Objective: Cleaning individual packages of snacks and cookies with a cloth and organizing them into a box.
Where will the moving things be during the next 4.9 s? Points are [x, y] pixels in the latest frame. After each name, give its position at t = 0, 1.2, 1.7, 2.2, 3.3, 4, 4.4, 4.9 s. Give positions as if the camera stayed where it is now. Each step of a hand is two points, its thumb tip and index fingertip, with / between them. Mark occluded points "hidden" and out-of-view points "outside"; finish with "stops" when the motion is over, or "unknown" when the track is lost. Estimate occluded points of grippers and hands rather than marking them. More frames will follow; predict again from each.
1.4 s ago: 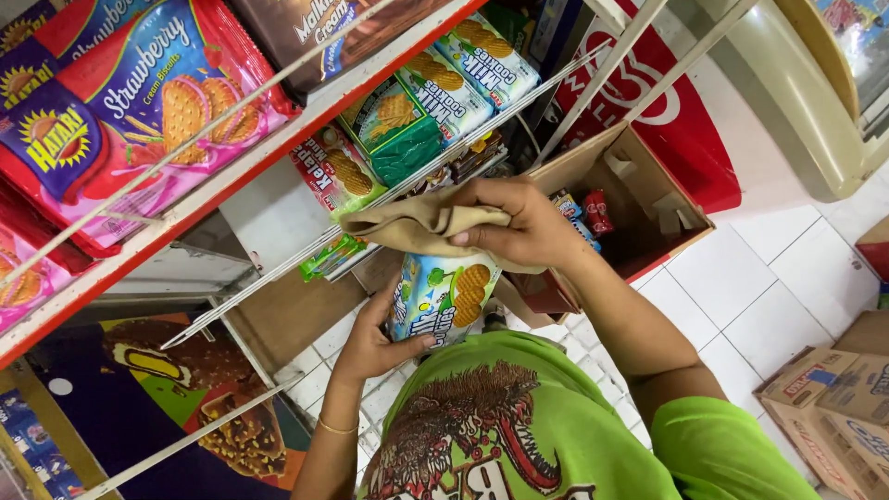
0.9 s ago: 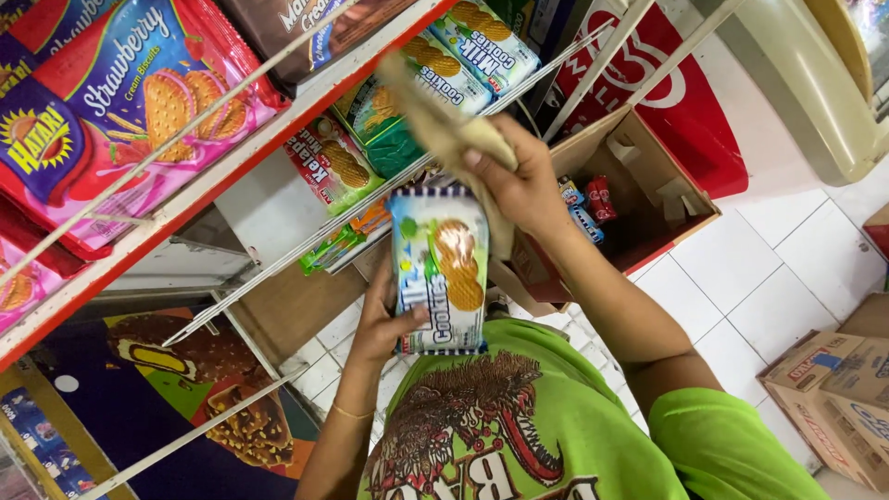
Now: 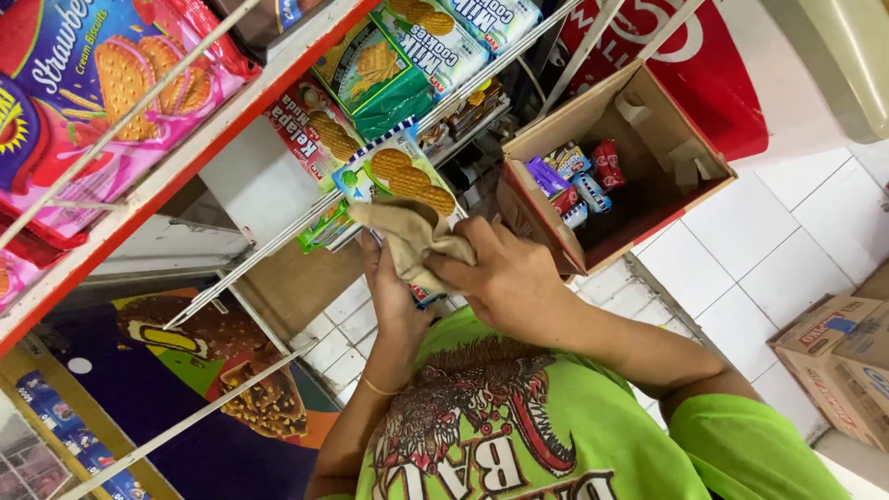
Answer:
blue and white Milk Cookies pack: [400, 201] [437, 252] [446, 249] [439, 244] [520, 179] [631, 138] [610, 150] [599, 148]
beige cleaning cloth: [414, 239] [494, 152] [470, 163] [500, 133] [579, 157] [658, 149] [623, 184] [603, 184]
left hand: [380, 230]/[368, 213] [399, 247]/[423, 231] [441, 255]/[424, 195] [406, 229]/[434, 218] [494, 143]/[525, 157] [471, 182]/[469, 165] [426, 195]/[425, 185] [489, 149]/[492, 143]
right hand: [456, 270]/[433, 260] [497, 173]/[488, 156] [457, 201]/[466, 187] [496, 152]/[504, 138] [555, 229]/[591, 176] [631, 148]/[664, 139] [625, 144]/[647, 151] [626, 148]/[631, 168]

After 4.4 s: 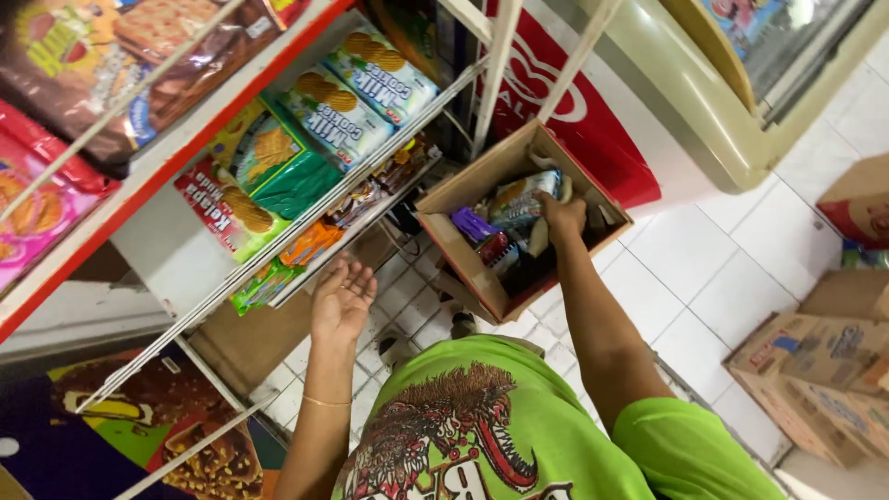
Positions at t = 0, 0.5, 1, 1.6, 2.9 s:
blue and white Milk Cookies pack: [525, 199] [519, 195] [513, 206] [511, 210] [520, 199]
beige cleaning cloth: [542, 229] [527, 228] [513, 254] [496, 257] [505, 231]
left hand: [333, 265]/[332, 255] [394, 215]/[398, 208] [514, 199]/[493, 213] [513, 199]/[501, 207] [512, 202]/[514, 197]
right hand: [536, 193]/[561, 196] [541, 194]/[552, 211] [535, 210]/[542, 229] [522, 229]/[523, 243] [509, 228]/[506, 224]

